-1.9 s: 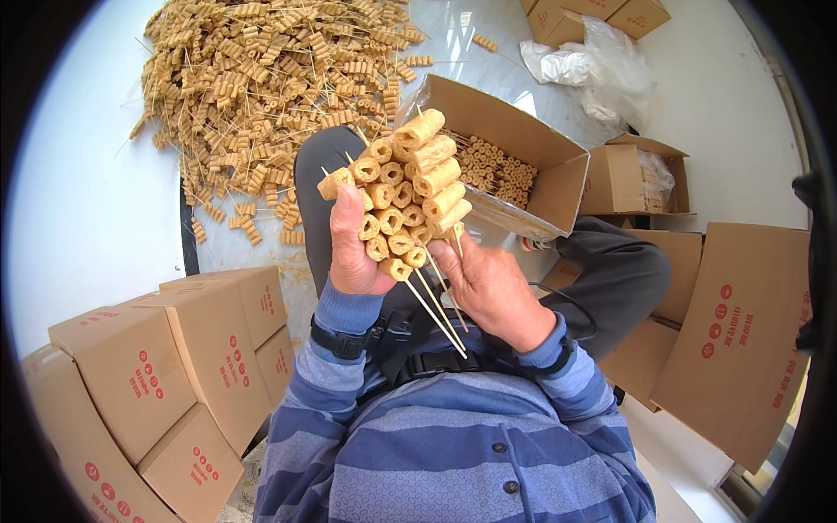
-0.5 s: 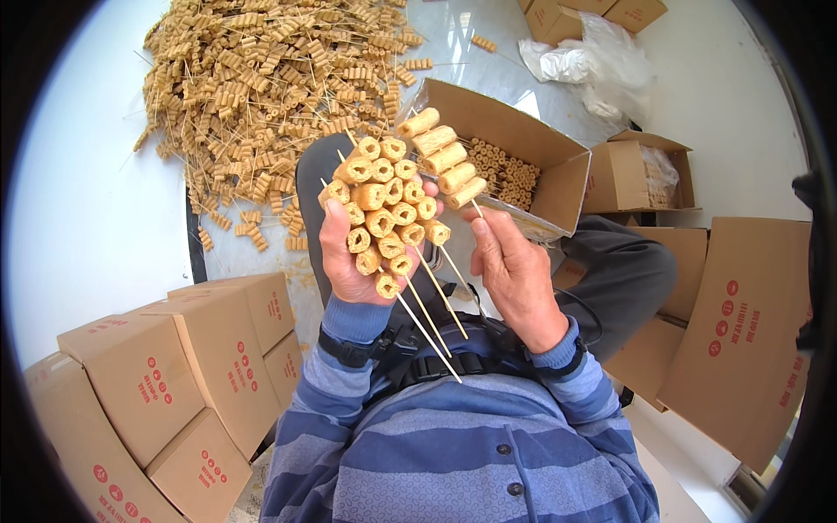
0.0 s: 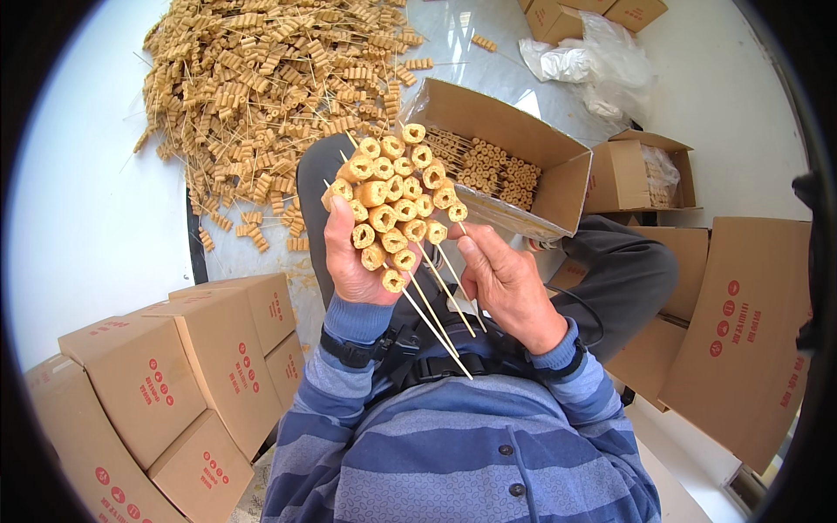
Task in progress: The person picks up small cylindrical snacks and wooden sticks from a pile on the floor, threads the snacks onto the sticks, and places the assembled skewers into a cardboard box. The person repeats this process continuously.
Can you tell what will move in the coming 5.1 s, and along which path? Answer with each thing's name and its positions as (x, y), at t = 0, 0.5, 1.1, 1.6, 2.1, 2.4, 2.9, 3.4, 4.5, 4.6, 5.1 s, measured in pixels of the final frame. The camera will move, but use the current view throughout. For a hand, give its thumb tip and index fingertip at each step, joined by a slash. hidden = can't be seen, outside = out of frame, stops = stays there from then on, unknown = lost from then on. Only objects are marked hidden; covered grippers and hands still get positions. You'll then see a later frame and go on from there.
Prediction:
bundle of snack skewers: (392, 207) (396, 211) (393, 209) (434, 179) (428, 153) (430, 119) (460, 152) (433, 177) (426, 186) (425, 187) (432, 188)
left hand: (317, 201)/(382, 153) (328, 205)/(402, 158) (317, 228)/(391, 171) (402, 173)/(439, 153) (406, 143)/(446, 128) (410, 112)/(447, 102) (305, 104)/(280, 85) (319, 96)/(294, 97) (437, 98)/(438, 82) (438, 100)/(439, 84) (448, 115)/(447, 103)
right hand: (459, 248)/(451, 235) (452, 259)/(456, 225) (377, 252)/(413, 159) (415, 231)/(477, 147) (418, 206)/(452, 126) (416, 164)/(446, 94) (468, 173)/(475, 131) (439, 194)/(439, 155) (430, 183)/(426, 175) (430, 183)/(426, 174) (432, 169)/(429, 163)

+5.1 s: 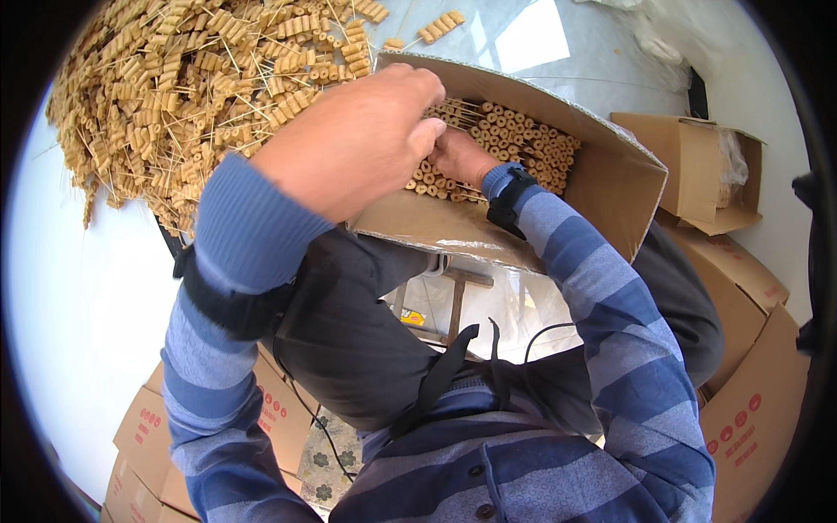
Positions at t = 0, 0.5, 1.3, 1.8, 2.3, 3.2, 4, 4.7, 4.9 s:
bundle of snack skewers: hidden hidden hidden hidden hidden (336, 232) (338, 234) (343, 199) (292, 210)
left hand: (430, 131)/(427, 98) (413, 146)/(415, 137) (403, 150)/(424, 135) (405, 154)/(425, 134) (414, 155)/(425, 128) (323, 261)/(324, 261) (346, 256)/(350, 258) (380, 220)/(373, 225) (345, 224)/(351, 228)
right hand: (426, 149)/(420, 139) (432, 144)/(426, 137) (470, 186)/(466, 189) (448, 196)/(449, 204) (478, 180)/(482, 186) (492, 243)/(483, 218) (437, 252)/(439, 239) (491, 256)/(489, 239) (409, 198)/(411, 181)

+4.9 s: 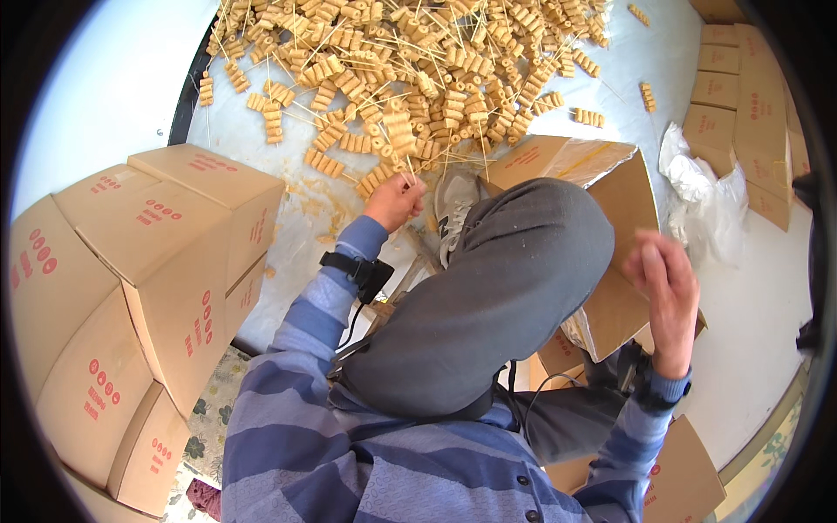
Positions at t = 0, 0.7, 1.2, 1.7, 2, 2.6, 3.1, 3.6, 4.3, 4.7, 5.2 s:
bundle of snack skewers: (395, 135) (626, 53) (711, 88) (715, 101) (682, 86) (686, 46) (757, 136) (714, 243) (695, 384) (668, 424) (648, 436)
left hand: (424, 186)/(421, 193) (495, 135)/(494, 135) (481, 158)/(444, 146) (441, 143)/(431, 149) (485, 108)/(480, 130) (624, 129)/(618, 117) (388, 100)/(384, 97) (515, 254)/(548, 254) (686, 408)/(698, 308) (684, 457)/(711, 329) (650, 444)/(699, 354)
right hand: (644, 249)/(634, 237) (582, 92)/(556, 92) (665, 118)/(633, 104) (671, 138)/(637, 119) (661, 135)/(621, 124) (653, 80)/(626, 72) (733, 183)/(717, 167) (652, 284)/(629, 282) (625, 384)/(603, 375) (606, 409)/(577, 411) (581, 418)/(553, 424)

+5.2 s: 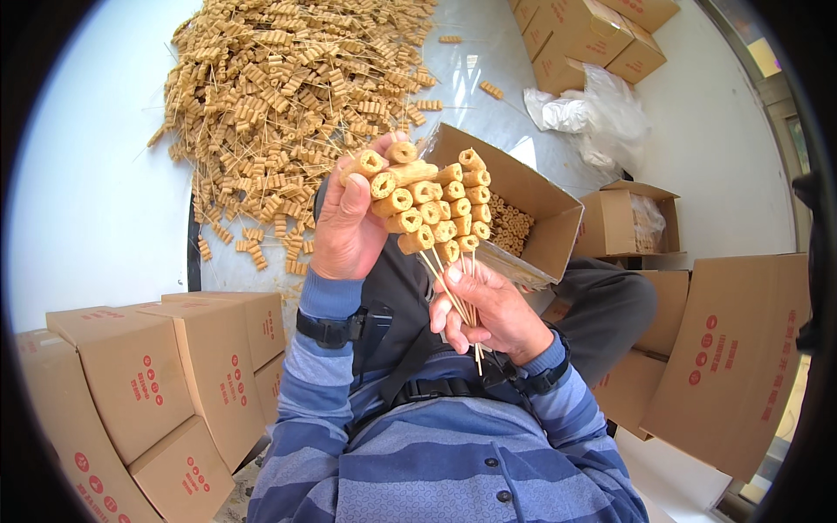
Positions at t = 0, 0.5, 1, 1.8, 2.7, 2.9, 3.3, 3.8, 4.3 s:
bundle of snack skewers: (426, 200) (426, 211) (436, 217) (420, 223) (425, 225) (420, 226) (414, 241) (410, 251) (423, 261)
left hand: (352, 177)/(384, 143) (341, 217)/(368, 174) (340, 233)/(360, 192) (326, 203)/(382, 185) (352, 201)/(416, 187) (351, 205)/(407, 187) (348, 216)/(417, 198) (337, 227)/(423, 212) (363, 243)/(432, 205)
right hand: (456, 267)/(441, 287) (462, 273)/(445, 289) (464, 285)/(449, 298) (461, 277)/(440, 291) (464, 265)/(442, 290) (463, 263)/(443, 289) (451, 273)/(432, 302) (442, 307)/(446, 299) (472, 214)/(455, 209)

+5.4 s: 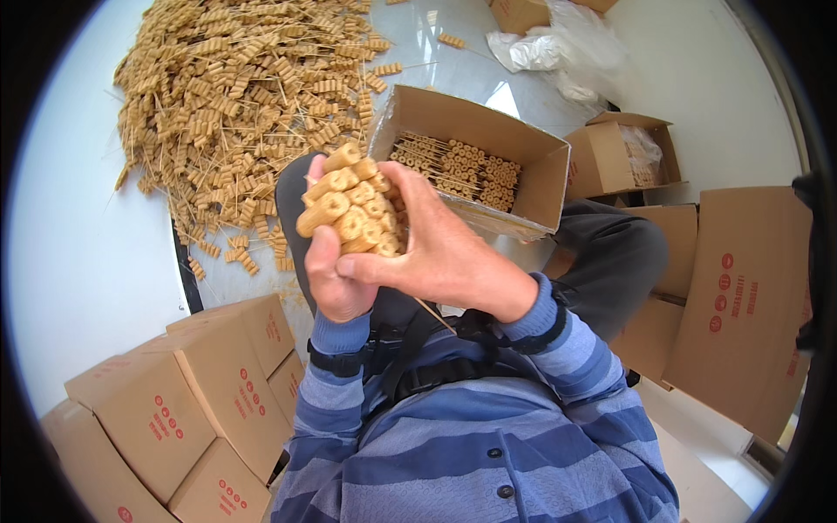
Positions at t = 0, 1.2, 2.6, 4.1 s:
bundle of snack skewers: (356, 207) (419, 136) (413, 153) (410, 151)
left hand: (315, 226)/(323, 158) (387, 136)/(376, 123) (385, 142)/(379, 132) (387, 180)/(386, 170)
right hand: (349, 266)/(384, 165) (432, 159)/(435, 116) (417, 164)/(425, 134) (423, 155)/(421, 131)

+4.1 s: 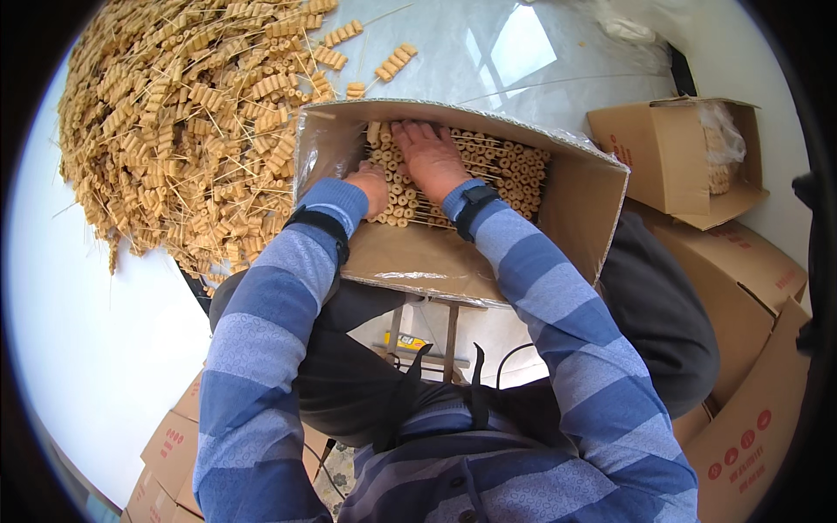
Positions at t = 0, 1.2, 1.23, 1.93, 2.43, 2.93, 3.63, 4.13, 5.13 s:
bundle of snack skewers: (390, 152) (408, 150) (408, 150) (412, 149) (412, 149) (395, 147) (409, 136) hidden hidden
left hand: (369, 197)/(368, 175) (373, 169)/(383, 125) (372, 168)/(383, 124) (376, 172)/(391, 139) (382, 170)/(393, 148) (319, 184)/(312, 173) (199, 291)/(202, 273) (280, 280)/(289, 281) (341, 307)/(341, 301)
right hand: (407, 159)/(397, 125) (455, 141)/(451, 133) (455, 141)/(451, 133) (450, 139)/(448, 130) (455, 158)/(455, 143) (419, 155)/(428, 135) (433, 188)/(435, 184) (453, 169)/(454, 160) (460, 205)/(461, 191)

